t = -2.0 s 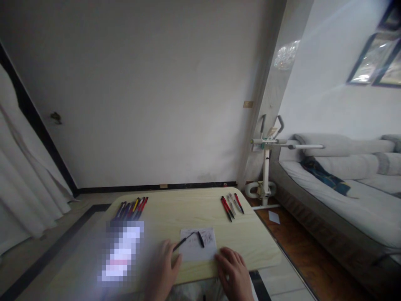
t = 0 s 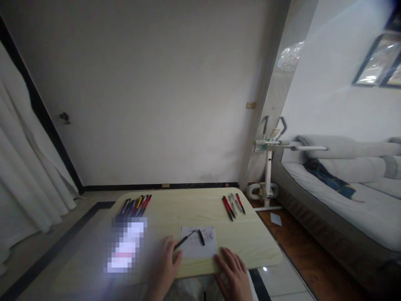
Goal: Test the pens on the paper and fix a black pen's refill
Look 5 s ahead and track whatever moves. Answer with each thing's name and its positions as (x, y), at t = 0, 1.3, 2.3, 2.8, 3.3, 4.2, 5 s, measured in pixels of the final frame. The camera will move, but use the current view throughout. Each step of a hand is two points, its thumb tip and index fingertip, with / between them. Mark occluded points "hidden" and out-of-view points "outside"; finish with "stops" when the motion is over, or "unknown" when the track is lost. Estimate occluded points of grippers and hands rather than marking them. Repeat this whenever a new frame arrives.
black pen barrel with exposed refill: (184, 240) (184, 240) (186, 239) (187, 220) (198, 193) stops
left hand: (180, 252)/(179, 245) (179, 251)/(178, 244) (183, 243)/(182, 240) (188, 222)/(186, 222) (198, 196)/(198, 194) (193, 198)/(193, 202) (191, 195)/(193, 200)
right hand: (220, 275)/(217, 257) (220, 274)/(219, 253) (222, 274)/(220, 256) (221, 236)/(219, 227) (200, 190)/(200, 193) (207, 189)/(208, 192) (205, 191)/(205, 191)

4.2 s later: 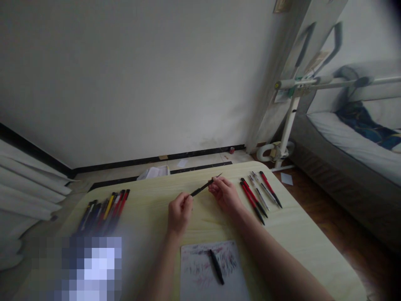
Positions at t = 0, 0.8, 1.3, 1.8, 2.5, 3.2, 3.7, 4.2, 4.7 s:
left hand: (192, 199)/(193, 204) (187, 193)/(192, 199) (186, 193)/(191, 197) (186, 193)/(191, 197) (190, 195)/(195, 201) (198, 201)/(198, 199) (198, 200)/(198, 199) (199, 200)/(200, 198) (200, 203)/(201, 200)
right hand: (216, 179)/(217, 182) (213, 182)/(213, 183) (213, 183)/(212, 183) (208, 188)/(208, 185) (213, 183)/(211, 179) (214, 182)/(211, 177) (211, 183)/(209, 181) (209, 189)/(207, 183) (219, 180)/(217, 176)

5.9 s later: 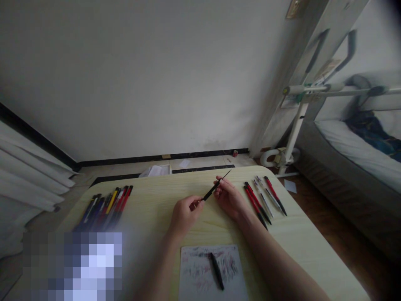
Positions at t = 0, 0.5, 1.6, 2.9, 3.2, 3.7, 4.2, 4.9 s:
right hand: (221, 182)/(219, 177) (218, 185)/(216, 180) (219, 184)/(217, 179) (220, 183)/(220, 183) (220, 182)/(221, 181) (217, 186)/(220, 187) (220, 182)/(220, 181) (218, 183)/(219, 183)

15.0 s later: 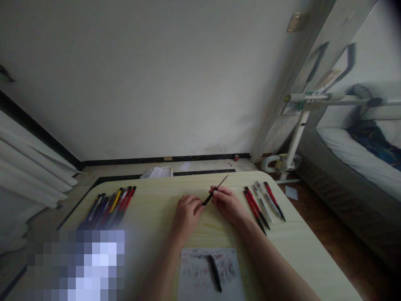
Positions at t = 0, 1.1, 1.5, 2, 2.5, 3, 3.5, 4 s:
right hand: (215, 194)/(213, 189) (217, 192)/(216, 186) (215, 193)/(213, 188) (216, 193)/(214, 187) (217, 191)/(216, 185) (214, 195)/(213, 188) (218, 189)/(215, 185) (220, 187)/(216, 182)

